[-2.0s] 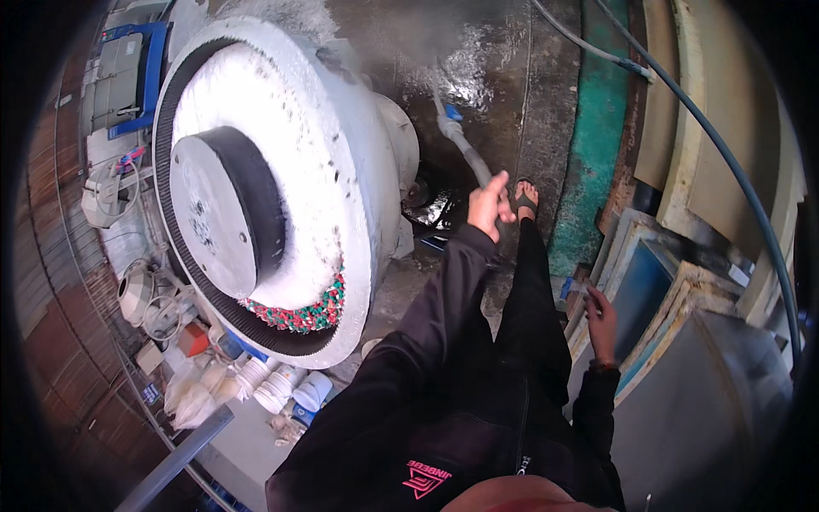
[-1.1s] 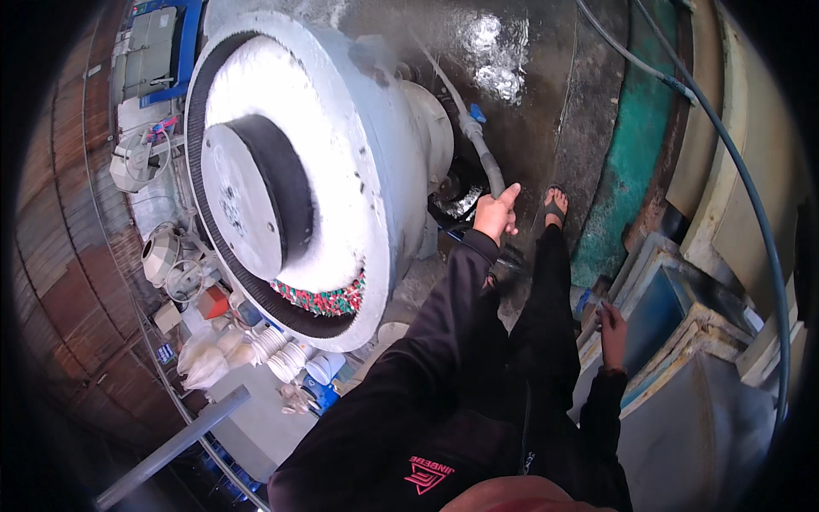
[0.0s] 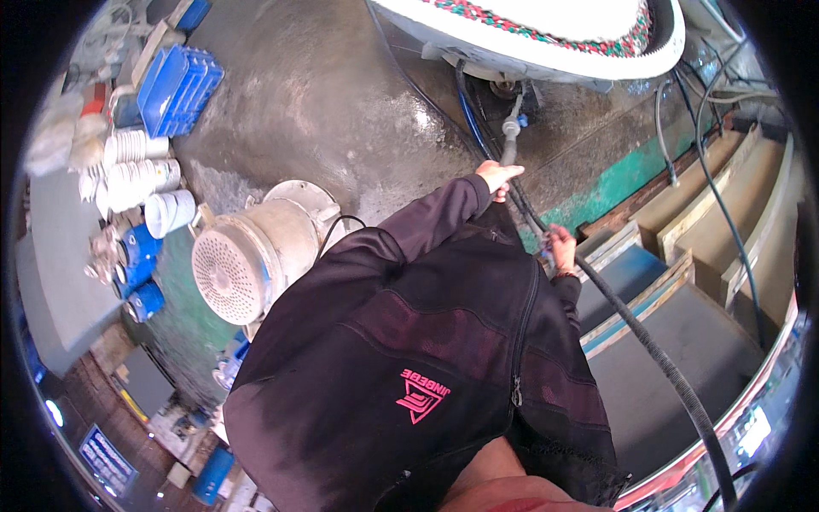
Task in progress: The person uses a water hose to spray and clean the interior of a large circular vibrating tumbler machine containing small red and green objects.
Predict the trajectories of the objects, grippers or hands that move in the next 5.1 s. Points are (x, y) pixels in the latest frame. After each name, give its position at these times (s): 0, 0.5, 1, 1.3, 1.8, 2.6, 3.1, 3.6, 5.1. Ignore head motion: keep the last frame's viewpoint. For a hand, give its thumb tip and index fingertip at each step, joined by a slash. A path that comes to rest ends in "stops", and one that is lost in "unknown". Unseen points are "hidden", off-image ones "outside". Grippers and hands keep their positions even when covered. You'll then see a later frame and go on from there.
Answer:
grey water hose with blue valve nozzle: (509, 151) (404, 172) (274, 124) (236, 109) (219, 78) (215, 8) outside outside outside
left hand: (522, 168)/(510, 176) (419, 190)/(415, 202) (274, 135)/(294, 144) (243, 114)/(254, 127) (224, 80)/(228, 95) (216, 10)/(213, 23) outside/(169, 7) (165, 1)/(166, 12) outside
right hand: (553, 233)/(552, 224) (522, 288)/(520, 285) (512, 241)/(511, 239) (452, 190)/(448, 186) (431, 166)/(432, 168) (350, 69)/(351, 68) (308, 122)/(310, 128) (292, 86)/(301, 79) (352, 115)/(354, 110)

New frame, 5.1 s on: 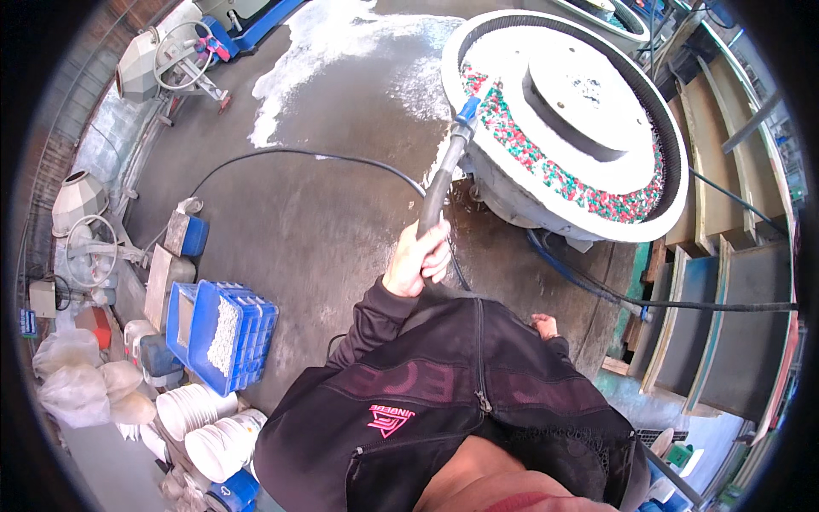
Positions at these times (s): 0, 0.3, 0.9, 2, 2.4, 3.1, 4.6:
grey water hose with blue valve nozzle: (436, 195) (419, 178) (392, 141) (427, 166) (399, 169) (378, 146) (472, 186)
left hand: (434, 218)/(438, 238) (428, 207)/(425, 216) (397, 169)/(392, 175) (436, 194)/(428, 196) (419, 193)/(410, 200) (382, 176)/(378, 180) (460, 197)/(459, 223)
right hand: (533, 321)/(529, 316) (524, 330)/(522, 331) (484, 305)/(484, 301) (524, 315)/(520, 313) (519, 280)/(517, 277) (508, 309)/(508, 305) (502, 358)/(499, 353)

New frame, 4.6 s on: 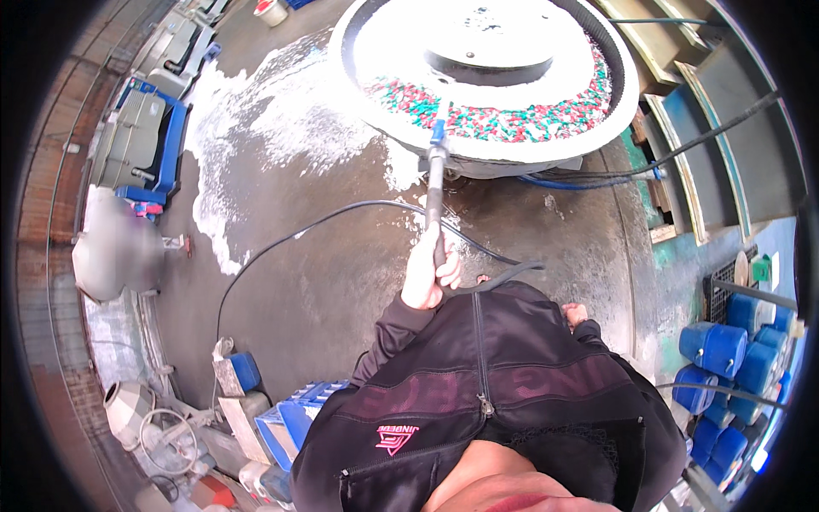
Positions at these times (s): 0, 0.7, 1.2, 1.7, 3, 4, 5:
grey water hose with blue valve nozzle: (434, 205) (436, 229) (424, 225) (412, 221) (394, 222) (544, 213) (594, 222)
left hand: (431, 224)/(447, 249) (467, 251)/(460, 265) unknown
right hand: (566, 308)/(561, 305) (564, 284)/(559, 279) (564, 281)/(558, 277) (555, 271)/(552, 269) (547, 258)/(545, 260) (570, 332)/(566, 327) (559, 374)/(557, 370)

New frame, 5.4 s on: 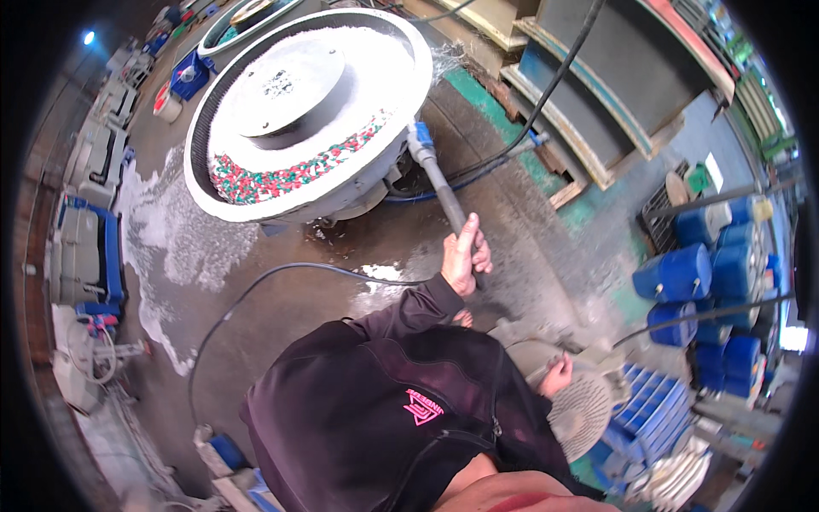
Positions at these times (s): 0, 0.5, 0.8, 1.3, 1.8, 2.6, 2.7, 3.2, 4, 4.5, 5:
grey water hose with blue valve nozzle: (450, 205) (505, 138) (516, 102) (471, 61) (490, 60) (485, 51) (500, 64) (497, 93) (462, 140) (446, 150) (421, 154)
left hand: (470, 215)/(474, 243) (536, 152)/(533, 175) (544, 112)/(541, 129) (491, 72)/(494, 87) (515, 66)/(518, 79) (507, 54)/(513, 68) (523, 67)/(527, 80) (519, 92)/(525, 104) (499, 128)/(509, 145) (480, 152)/(484, 173) (462, 149)/(465, 170)

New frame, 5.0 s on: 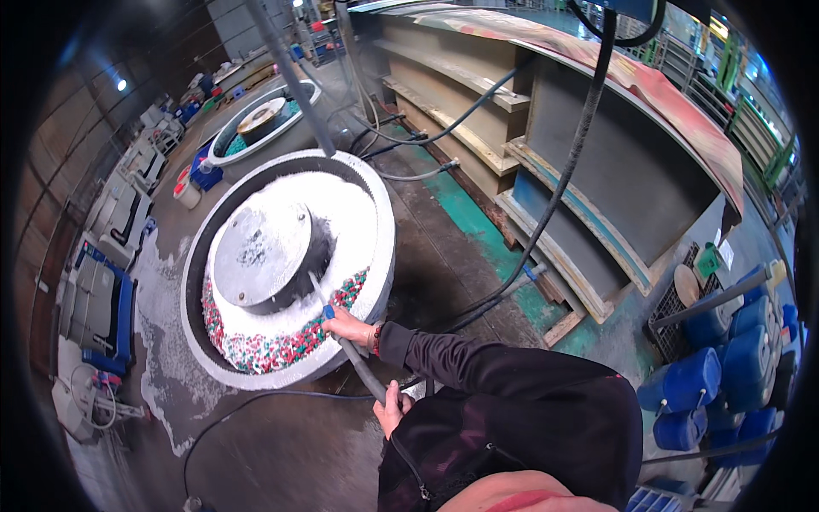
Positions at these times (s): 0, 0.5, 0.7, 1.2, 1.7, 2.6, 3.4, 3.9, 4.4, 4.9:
grey water hose with blue valve nozzle: (363, 371) (388, 340) (389, 338) (404, 344) (390, 359) (399, 342) (394, 351) (398, 345) (395, 346) (397, 337)
left hand: (395, 381)/(397, 401) (419, 346)/(417, 365) (420, 346)/(419, 364) (442, 351)/(440, 368) (426, 355)/(433, 376) (434, 342)/(435, 363) (434, 351)/(436, 370) (435, 347)/(437, 365) (425, 351)/(427, 372) (424, 344)/(428, 365)
right hand: (327, 323)/(333, 323) (347, 289)/(350, 289) (348, 289)/(354, 292) (356, 299)/(357, 292) (334, 325)/(334, 320) (347, 300)/(350, 301) (345, 310)/(345, 302) (348, 308)/(348, 300) (378, 280)/(365, 266) (653, 91)/(659, 76)

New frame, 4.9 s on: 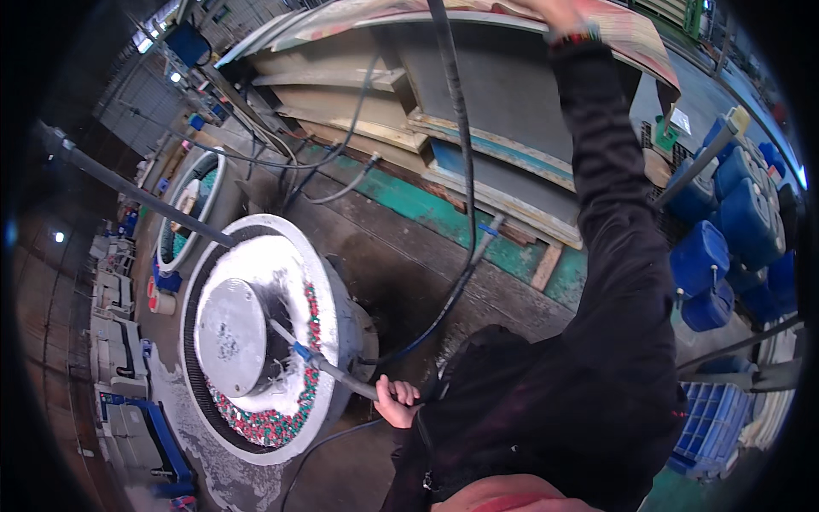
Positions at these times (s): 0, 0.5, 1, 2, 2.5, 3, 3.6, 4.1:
grey water hose with blue valve nozzle: (352, 383) (361, 392) (368, 375) (369, 389) (353, 407) (332, 479) (334, 478) (340, 436)
left hand: (379, 378)/(391, 395) (384, 380)/(396, 397) (391, 371)/(399, 387) (377, 392)/(404, 386) (361, 416)/(369, 420) (345, 488)/(356, 488) (346, 497)/(353, 497) (352, 467)/(354, 465)
right hand: (496, 4)/outside (356, 111)/(340, 98) (294, 354)/(305, 329) (316, 390)/(316, 388) (305, 389)/(307, 387) (282, 458)/(281, 452) (291, 447)/(294, 445) (300, 391)/(302, 390)

